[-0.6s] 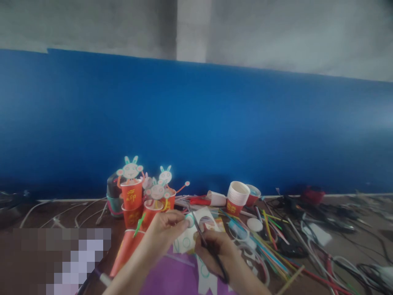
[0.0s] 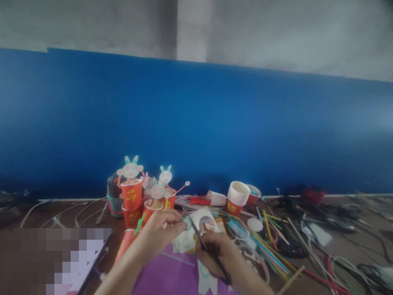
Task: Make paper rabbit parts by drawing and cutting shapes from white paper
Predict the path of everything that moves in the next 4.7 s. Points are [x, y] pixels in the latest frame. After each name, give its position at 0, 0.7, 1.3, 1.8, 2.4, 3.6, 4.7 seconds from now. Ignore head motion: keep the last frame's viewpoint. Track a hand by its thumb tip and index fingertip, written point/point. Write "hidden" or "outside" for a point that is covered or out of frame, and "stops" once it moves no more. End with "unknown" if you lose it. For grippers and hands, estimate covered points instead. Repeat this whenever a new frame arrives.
black scissors: [206, 248] [202, 252] [204, 246] [202, 249] [205, 247] [201, 249] [218, 226]
white paper sheet with green outlines: [199, 231] [199, 231] [199, 231] [199, 231] [199, 231] [199, 231] [202, 211]
small paper rabbit ear: [187, 223] [181, 227] [186, 219] [182, 225] [184, 229] [184, 233] [186, 282]
left hand: [188, 223]/[186, 235] [181, 229]/[178, 241] [193, 219]/[188, 232] [189, 230]/[183, 237] [185, 234]/[180, 241] [187, 236]/[183, 243] [196, 242]/[203, 245]
right hand: [192, 255]/[200, 258] [188, 263]/[195, 268] [188, 253]/[195, 258] [186, 257]/[195, 263] [197, 261]/[194, 258] [194, 263]/[195, 265] [206, 229]/[208, 222]

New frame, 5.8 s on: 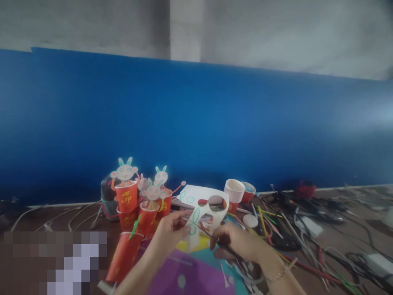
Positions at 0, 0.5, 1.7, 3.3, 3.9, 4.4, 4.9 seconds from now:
black scissors: [220, 243] [219, 245] [219, 248] [216, 256] [227, 238] [225, 243] [222, 245]
white paper sheet with green outlines: [201, 209] [201, 213] [200, 218] [198, 215] [202, 214] [204, 221] [207, 225]
left hand: [194, 230]/[193, 214] [194, 236]/[196, 215] [193, 242]/[197, 233] [192, 228]/[187, 239] [187, 222]/[186, 226] [191, 228]/[186, 233] [193, 236]/[191, 240]
right hand: [218, 255]/[211, 253] [220, 260]/[212, 257] [221, 265]/[216, 264] [223, 272]/[216, 272] [232, 252]/[226, 252] [233, 260]/[223, 256] [227, 259]/[219, 262]

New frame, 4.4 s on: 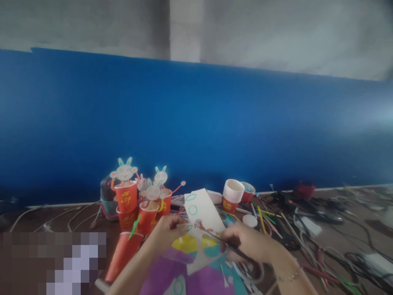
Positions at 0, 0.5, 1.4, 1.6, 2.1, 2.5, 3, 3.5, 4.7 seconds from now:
black scissors: [224, 243] [221, 245] [201, 239] stops
left hand: [190, 228]/[186, 233] [193, 237]/[191, 240] [181, 212]/[178, 218] [185, 215]/[181, 223] [188, 217]/[182, 225] [188, 217]/[182, 225] [188, 218]/[182, 225] [187, 217]/[182, 222] [185, 216]/[179, 220]
right hand: [232, 260]/[223, 256] [226, 259]/[218, 262] [188, 254]/[194, 244] [183, 254]/[189, 242] [183, 248]/[189, 242] [184, 244]/[190, 244] [187, 242]/[192, 246] [186, 242]/[193, 245] [185, 242]/[195, 247]

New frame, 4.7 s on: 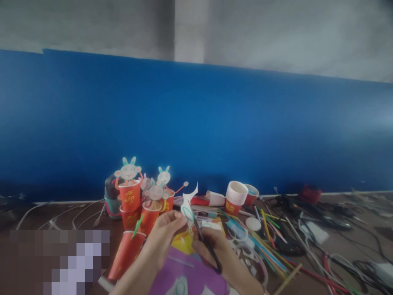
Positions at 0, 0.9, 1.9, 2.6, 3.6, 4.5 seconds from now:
black scissors: [202, 239] [203, 242] [198, 243] [198, 244] [200, 245] [201, 248]
paper piece with green ear outline: [187, 211] [186, 212] [185, 215] [183, 218] [186, 222] [184, 225]
left hand: [190, 217]/[183, 221] [188, 218]/[181, 221] [191, 220]/[184, 226] [190, 222]/[182, 227] [193, 228]/[186, 235] [191, 230]/[183, 236]
right hand: [189, 243]/[199, 249] [188, 247]/[199, 253] [183, 249]/[193, 255] [184, 254]/[194, 257] [184, 254]/[194, 255] [185, 258]/[196, 258]

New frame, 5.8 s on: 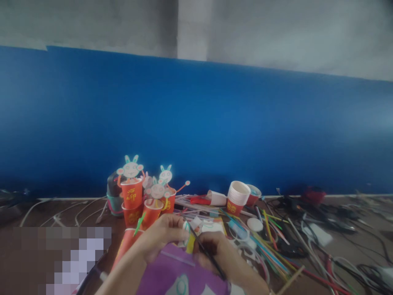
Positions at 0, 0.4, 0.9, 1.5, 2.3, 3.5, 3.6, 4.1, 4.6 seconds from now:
black scissors: [203, 248] [204, 249] [203, 250] [207, 236] [205, 245] [205, 242] stops
paper piece with green ear outline: [186, 228] [185, 230] [183, 232] [191, 235] [191, 216] stops
left hand: [190, 237]/[184, 239] [189, 239]/[185, 237] [185, 240]/[182, 238] [195, 243]/[193, 242] [195, 221]/[190, 227] [198, 222]/[191, 230] [199, 222]/[191, 231] [198, 222]/[193, 230] [196, 220]/[192, 227]
right hand: [191, 265]/[196, 261] [191, 265]/[198, 263] [193, 263]/[197, 263] [192, 237]/[201, 241] [193, 251]/[193, 246] [188, 244]/[194, 244] [188, 244]/[194, 243] [188, 241]/[193, 244] [190, 241]/[198, 246]

